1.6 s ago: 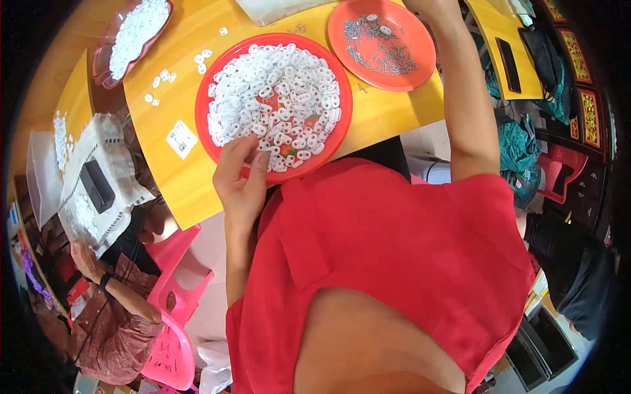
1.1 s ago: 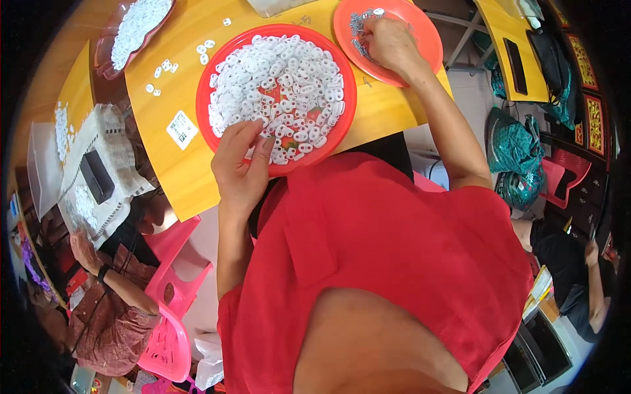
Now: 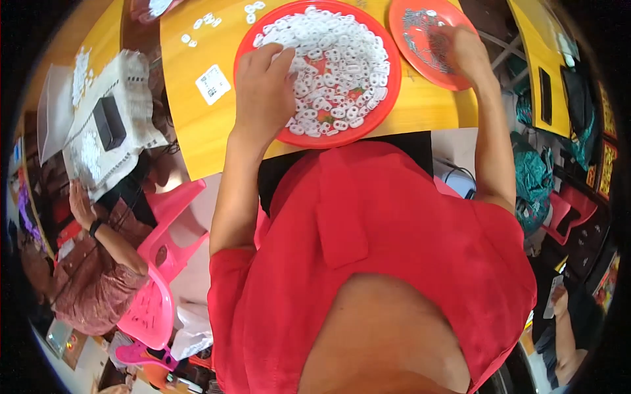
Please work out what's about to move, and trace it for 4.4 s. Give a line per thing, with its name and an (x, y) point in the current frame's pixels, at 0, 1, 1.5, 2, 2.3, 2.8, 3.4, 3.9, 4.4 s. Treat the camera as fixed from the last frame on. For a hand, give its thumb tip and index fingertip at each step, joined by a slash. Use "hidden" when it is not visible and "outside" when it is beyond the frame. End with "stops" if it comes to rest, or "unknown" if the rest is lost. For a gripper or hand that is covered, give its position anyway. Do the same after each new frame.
white oval plastic piece: hidden hidden hidden (342, 76) (345, 78) (345, 82) (343, 80) (334, 87) (316, 87)
small metal pin: hidden (421, 59) (398, 61) (369, 66) (348, 71) (347, 73) hidden hidden hidden
left hand: (290, 74)/(297, 53) (313, 69)/(323, 63) (318, 69)/(328, 63) (334, 81)/(332, 69) (340, 81)/(342, 69) (342, 83)/(342, 74) (340, 85)/(338, 76) (331, 93)/(332, 79) (312, 92)/(314, 81)
right hand: (454, 44)/(440, 29) (427, 66)/(426, 62) (395, 83)/(391, 78) (365, 75)/(360, 72) (361, 67)/(352, 67) (356, 70)/(351, 70) (365, 66)/(361, 66) (435, 44)/(431, 43) (464, 38)/(463, 42)

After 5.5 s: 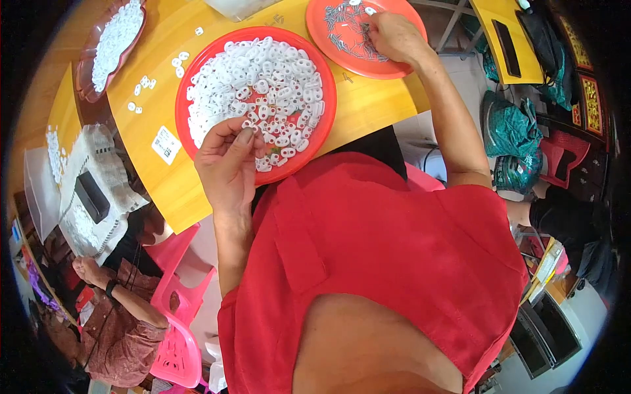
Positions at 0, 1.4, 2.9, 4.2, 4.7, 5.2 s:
small metal pin: hidden (372, 30) hidden (316, 82) (331, 86) (319, 100)

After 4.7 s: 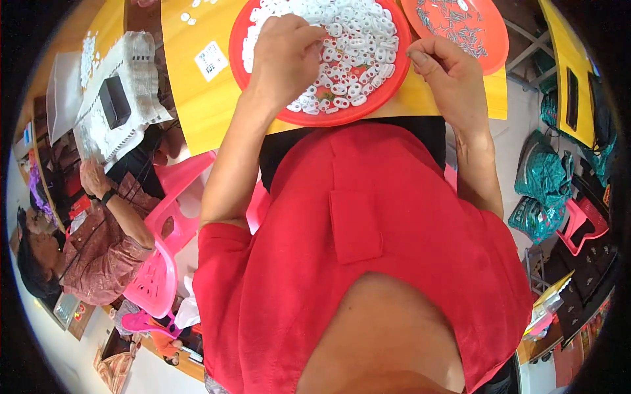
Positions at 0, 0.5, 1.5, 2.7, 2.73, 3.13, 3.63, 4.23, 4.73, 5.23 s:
white oval plastic piece: hidden hidden (340, 60) (343, 65) (343, 65) (341, 64) (344, 55) (341, 57) (338, 53) (324, 41)
small metal pin: (407, 53) (391, 62) (350, 63) (349, 60) (349, 60) hidden hidden hidden hidden hidden
left hand: (310, 43)/(323, 35) (324, 44)/(331, 38) (338, 62)/(337, 50) (339, 68)/(341, 59) (340, 68)/(341, 59) (343, 65)/(341, 58) (339, 59)/(341, 48) (339, 61)/(339, 54) (334, 53)/(334, 47) (322, 46)/(323, 35)
right hand: (416, 55)/(413, 53) (401, 65)/(399, 63) (360, 60)/(352, 60) (357, 62)/(354, 60) (357, 63)/(356, 60) (352, 63)/(350, 57) (371, 46)/(354, 43) (352, 56)/(351, 53) (358, 50)/(351, 47) (384, 251)/(354, 252)

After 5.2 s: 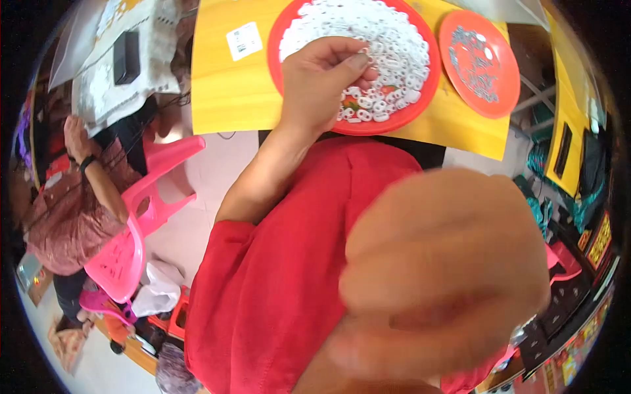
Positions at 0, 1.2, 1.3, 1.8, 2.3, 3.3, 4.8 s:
white oval plastic piece: (366, 53) (364, 54) (368, 58) (343, 57) (326, 46) hidden (368, 65)
left hand: (364, 57)/(367, 47) (361, 61)/(363, 47) (366, 65)/(368, 51) (340, 64)/(341, 50) (323, 52)/(322, 37) unknown
right hand: (410, 247)/(389, 244) (384, 56)/(384, 50) (384, 56)/(384, 54) (422, 66)/(423, 57) (410, 64)/(405, 52) (408, 67)/(399, 63) (389, 70)/(383, 58)

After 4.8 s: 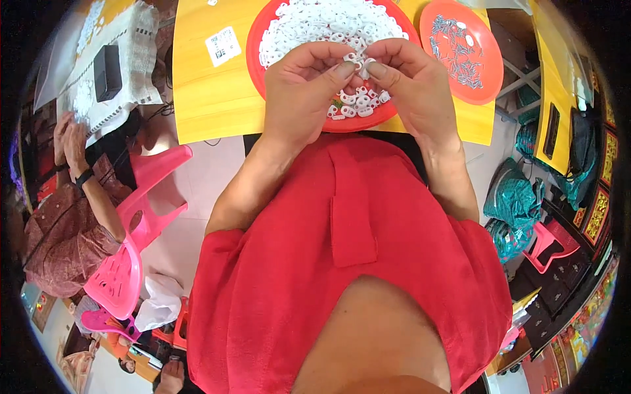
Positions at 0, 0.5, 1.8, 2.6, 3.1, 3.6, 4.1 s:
white oval plastic piece: (352, 61) (351, 60) (360, 75) (353, 72) (349, 67) (346, 62) (350, 61)
white oval plastic piece: (367, 68) (379, 54) (370, 68) (368, 66) (371, 58) (373, 57) (362, 61)
left hand: (351, 67)/(353, 53) (348, 67)/(350, 51) (364, 78)/(367, 54) (355, 74)/(356, 58) (357, 74)/(359, 63) (344, 68)/(341, 57) (346, 63)/(346, 52)
right hand: (374, 66)/(368, 53) (390, 56)/(379, 45) (380, 71)/(374, 57) (378, 69)/(377, 56) (376, 61)/(369, 53) (381, 60)/(372, 50) (372, 62)/(366, 55)

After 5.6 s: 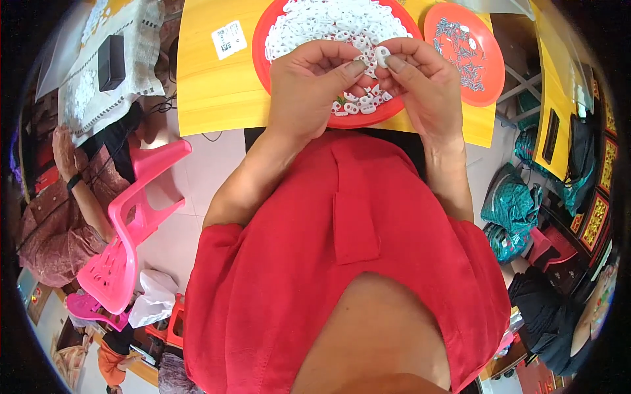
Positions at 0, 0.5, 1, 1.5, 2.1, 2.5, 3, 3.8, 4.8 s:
white oval plastic piece: (362, 61) (363, 65) (365, 67) (362, 79) (368, 70) (371, 62) hidden hidden hidden
white oval plastic piece: (382, 56) (373, 62) (373, 64) (367, 77) (371, 67) (373, 57) hidden hidden hidden
left hand: (359, 64)/(360, 52) (363, 66)/(363, 54) (368, 72)/(369, 55) (369, 87)/(374, 63) (372, 79)/(375, 56) (362, 79)/(366, 46) (346, 96)/(358, 84) (332, 87)/(347, 80) (333, 71)/(339, 58)
right hand: (395, 58)/(385, 47) (387, 64)/(380, 51) (386, 67)/(380, 57) (380, 77)/(379, 70) (384, 68)/(381, 64) (388, 59)/(381, 54) unknown

